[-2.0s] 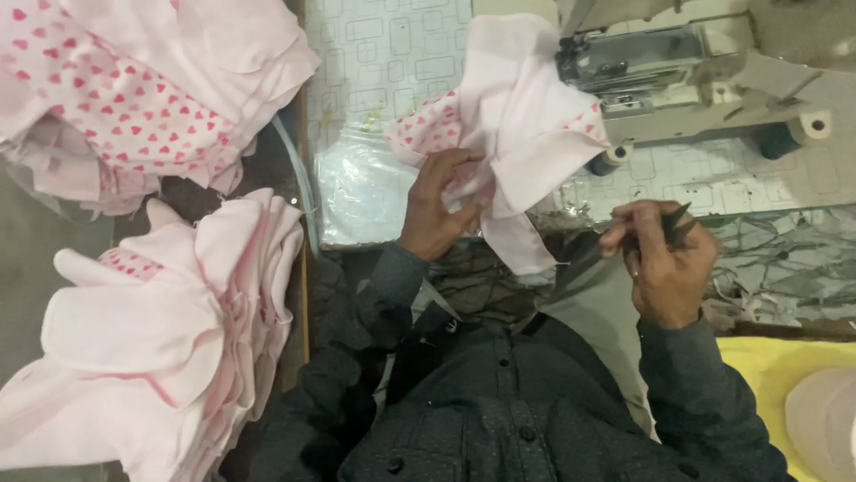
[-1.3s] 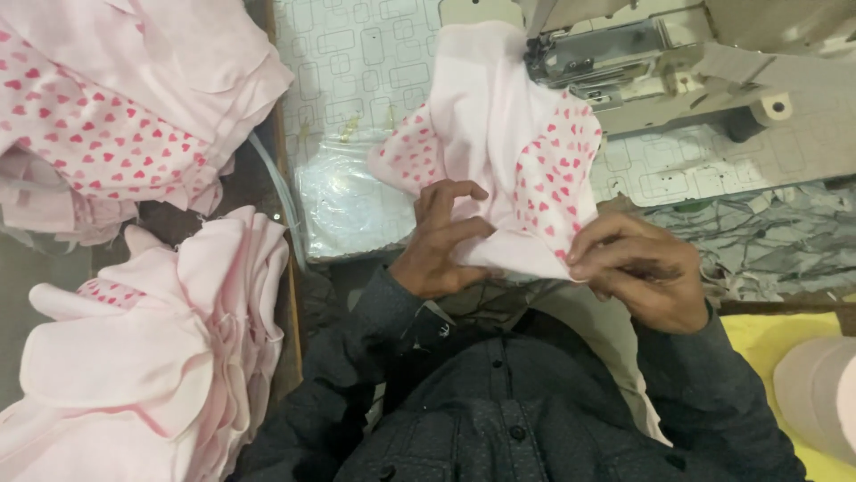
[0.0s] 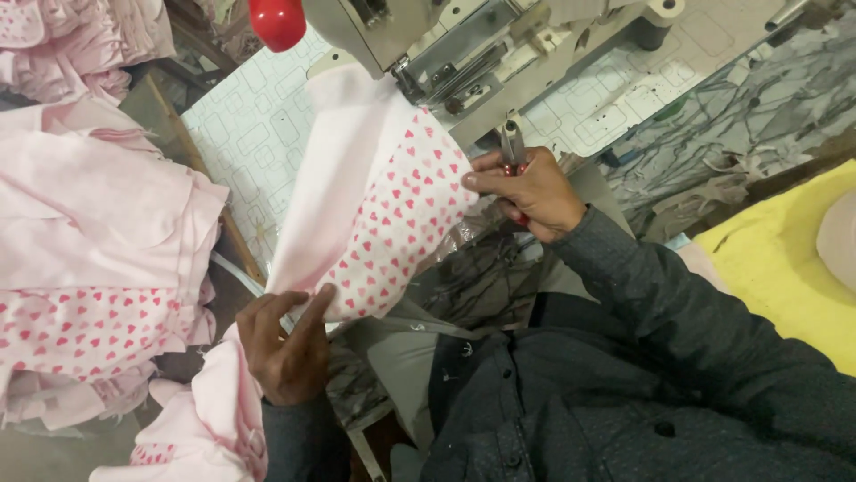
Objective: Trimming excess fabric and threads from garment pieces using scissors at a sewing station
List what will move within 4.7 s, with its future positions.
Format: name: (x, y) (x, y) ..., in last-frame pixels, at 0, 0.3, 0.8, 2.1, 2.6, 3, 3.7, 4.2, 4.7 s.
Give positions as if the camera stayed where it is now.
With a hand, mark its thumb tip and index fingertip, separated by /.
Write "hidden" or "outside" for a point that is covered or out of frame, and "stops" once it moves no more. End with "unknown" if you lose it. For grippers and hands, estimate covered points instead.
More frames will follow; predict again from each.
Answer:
pink baby garment with heart-print panels: (374, 194) (355, 173) (363, 173) (382, 152) (378, 167) (383, 206) (394, 230) (437, 215) (414, 187)
red-handled thread snips: (512, 150) (508, 133) (468, 180) (487, 108) (549, 182) (500, 185) (434, 189) (512, 143) (498, 146)
left hand: (316, 294)/(323, 290) (308, 275)/(327, 275) (332, 275)/(348, 273) (448, 180)/(433, 184) (433, 240)/(402, 234) (488, 341)/(453, 340) (391, 173)/(402, 150) (426, 175)/(420, 129) (356, 124)/(365, 99)
right hand: (469, 180)/(473, 176) (456, 149)/(466, 140) (431, 173)/(440, 184) (440, 116)/(479, 102) (514, 181)/(510, 174) (433, 225)/(418, 219) (396, 214)/(407, 211) (477, 168)/(476, 168) (458, 173)/(458, 159)

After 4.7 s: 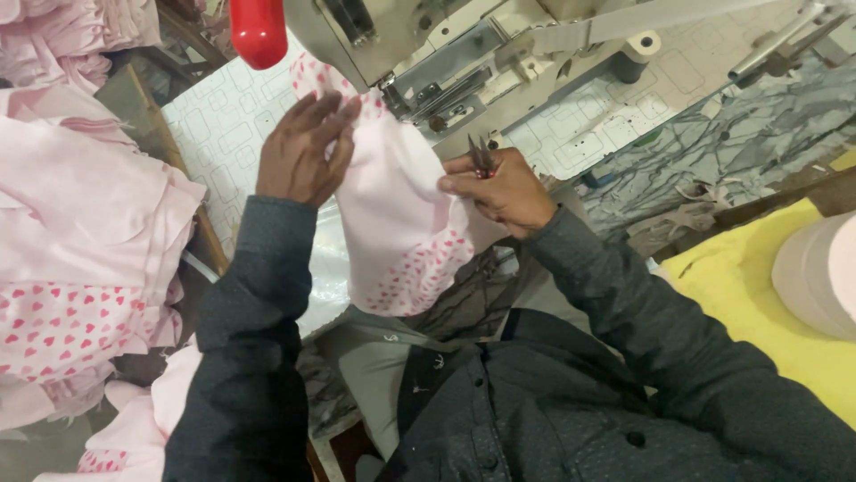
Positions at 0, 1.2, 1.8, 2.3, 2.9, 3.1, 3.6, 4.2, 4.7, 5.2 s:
pink baby garment with heart-print panels: (399, 194) (403, 191) (339, 145) (363, 152) (346, 139) (352, 130) (336, 99) (283, 114) stops
pink baby garment with heart-print panels: (80, 241) (80, 241) (80, 241) (80, 241) (80, 241) (80, 241) (80, 241) outside outside (352, 349)
red-handled thread snips: (483, 161) (540, 179) (469, 159) (443, 211) (479, 146) (489, 151) (436, 186) (430, 279) (412, 274) (476, 248)
left hand: (345, 129)/(356, 105) (393, 235)/(401, 217) (260, 158)/(222, 161) (405, 184)/(413, 129) (408, 196)/(378, 123) (420, 191)/(402, 152) (356, 129)/(350, 93) (100, 242)/(115, 204) (178, 194)/(172, 182) (364, 284)/(368, 300)
right hand: (443, 183)/(444, 170) (497, 190)/(505, 194) (426, 155)/(430, 160) (407, 212)/(411, 221) (438, 156)/(440, 152) (442, 159)/(446, 157) (392, 196)/(388, 196) (405, 299)/(404, 304) (366, 290)/(360, 249) (449, 272)/(446, 270)

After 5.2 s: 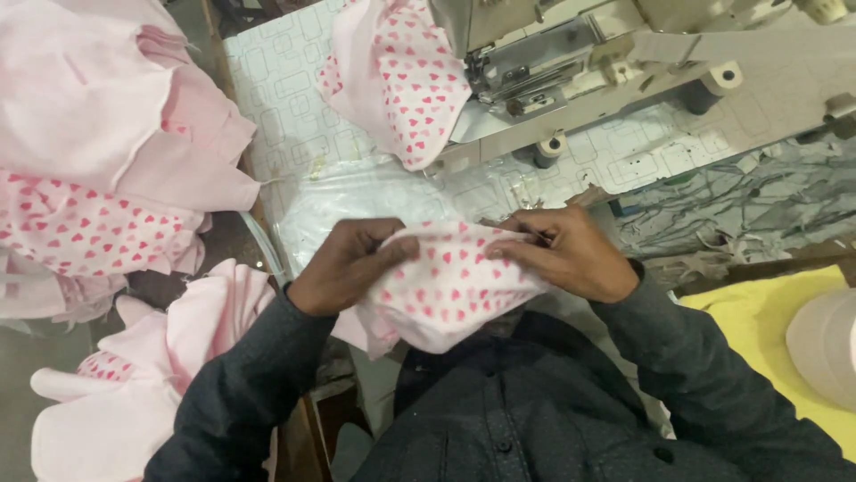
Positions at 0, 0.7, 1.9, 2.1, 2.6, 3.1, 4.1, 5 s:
pink baby garment with heart-print panels: (395, 78) (395, 78) (395, 78) (395, 78) (395, 78) (380, 75) (244, 133) (233, 170)
pink baby garment with heart-print panels: (441, 284) (458, 163) (450, 143) (447, 143) (449, 154) (446, 166) (385, 207) (381, 198)
red-handled thread snips: (528, 234) (541, 150) (473, 210) (478, 202) (542, 157) (562, 149) (401, 166) (366, 184)
left hand: (413, 245)/(412, 262) (472, 124)/(470, 105) (471, 162)/(500, 106) (472, 165)/(499, 102) (488, 189)/(491, 112) (334, 51)/(364, 39) (354, 172)/(338, 157) (334, 202)/(351, 209)
right hand: (497, 252)/(494, 250) (503, 145)/(503, 155) (435, 199)/(452, 212) (443, 191)/(460, 205) (507, 147)/(507, 148) (517, 133)/(539, 135) (378, 169)/(365, 140) (367, 179)/(362, 173)

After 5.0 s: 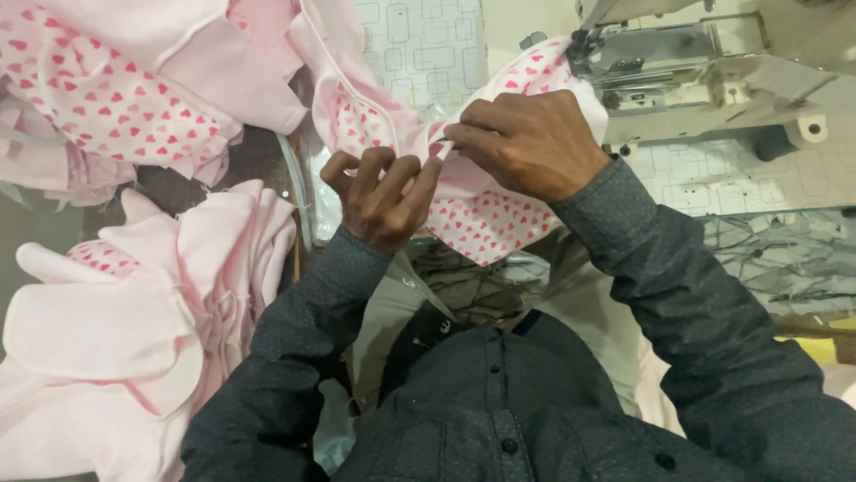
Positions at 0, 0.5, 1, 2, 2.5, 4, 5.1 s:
pink baby garment with heart-print panels: (350, 87) (349, 94) (349, 99) (345, 93) (316, 123) outside (286, 236)
pink baby garment with heart-print panels: (502, 161) (502, 159) (505, 157) (506, 158) (475, 155) (475, 155) (506, 135)
red-handled thread snips: (451, 143) (448, 149) (445, 154) (438, 165) (413, 92) hidden (593, 173)
left hand: (418, 152)/(435, 166) (428, 162)/(434, 164) (414, 172)/(418, 165) (415, 172)/(411, 158) (325, 217)/(314, 236) outside (421, 197)/(461, 172)
right hand: (453, 138)/(451, 131) (453, 146)/(452, 142) (450, 134)/(449, 133) (431, 182)/(436, 152) (384, 126)/(410, 105) unknown

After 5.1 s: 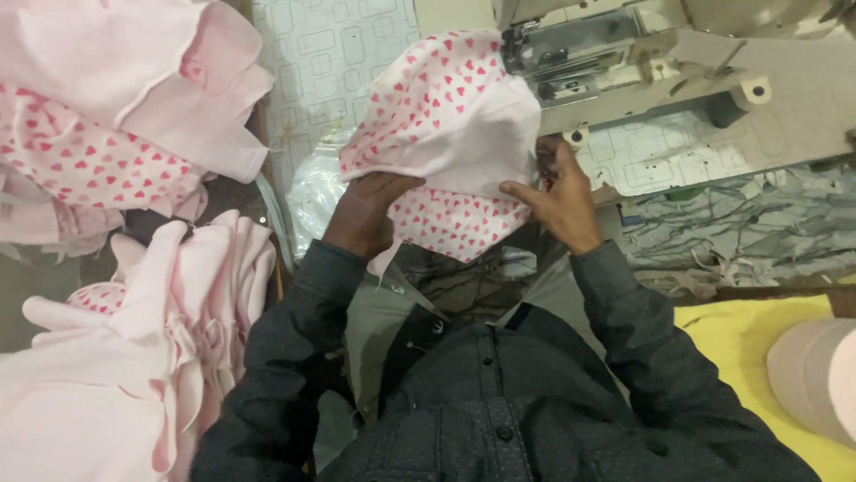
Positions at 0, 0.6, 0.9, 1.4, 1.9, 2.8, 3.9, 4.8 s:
pink baby garment with heart-print panels: (448, 145) (454, 160) (471, 158) (478, 132) (461, 109) (445, 94) stops
red-handled thread snips: (546, 167) (560, 145) (574, 156) (574, 155) (573, 149) (574, 137) (576, 124) (564, 151)
left hand: (388, 211)/(421, 183) (386, 304)/(392, 299) (375, 296)/(401, 287) (405, 243)/(397, 234) (371, 186)/(370, 178) (356, 167)/(359, 164) (462, 213)/(482, 197) (426, 187)/(424, 190)
right hand: (506, 184)/(542, 143) (512, 153)/(524, 141) (526, 164)/(532, 154) (527, 163)/(533, 151) (525, 159)/(533, 149) (520, 119)/(529, 122) (527, 113)/(537, 119) (538, 137)/(540, 136)

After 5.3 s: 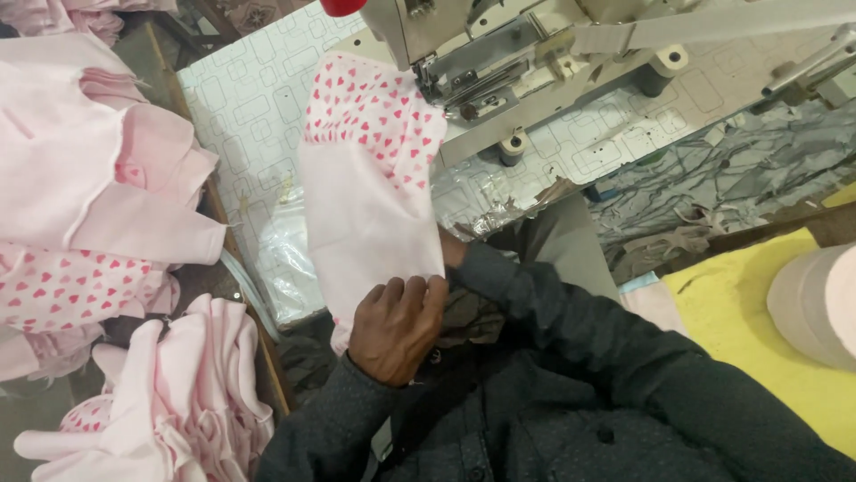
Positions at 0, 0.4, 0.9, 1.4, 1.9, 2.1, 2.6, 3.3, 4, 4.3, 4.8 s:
pink baby garment with heart-print panels: (374, 187) (385, 201) (394, 215) (429, 197) (393, 170) (402, 174) (420, 182) (355, 123) (385, 139) (380, 128) (369, 105)
red-handled thread snips: (487, 183) (476, 189) (461, 197) (514, 155) (514, 166) (473, 164) (529, 166) (506, 149) (489, 182) (498, 146) (467, 172)
left hand: (449, 289)/(434, 290) (445, 316)/(445, 296) (413, 156)/(425, 130) (394, 140)/(399, 117) (331, 119)/(295, 107) (379, 196)/(407, 188) (421, 213)/(433, 195) (290, 128)/(250, 142) (434, 191)/(445, 120) (425, 181)/(412, 116) (381, 137)/(394, 102)
right hand: (441, 226)/(431, 209) (440, 181)/(439, 179) (431, 204)/(428, 209) (468, 181)/(473, 166) (455, 167)/(480, 157) (439, 178)/(468, 172) (484, 172)/(482, 174) (456, 148)/(462, 146) (451, 184)/(452, 194) (455, 148)/(458, 154) (425, 174)/(424, 175)

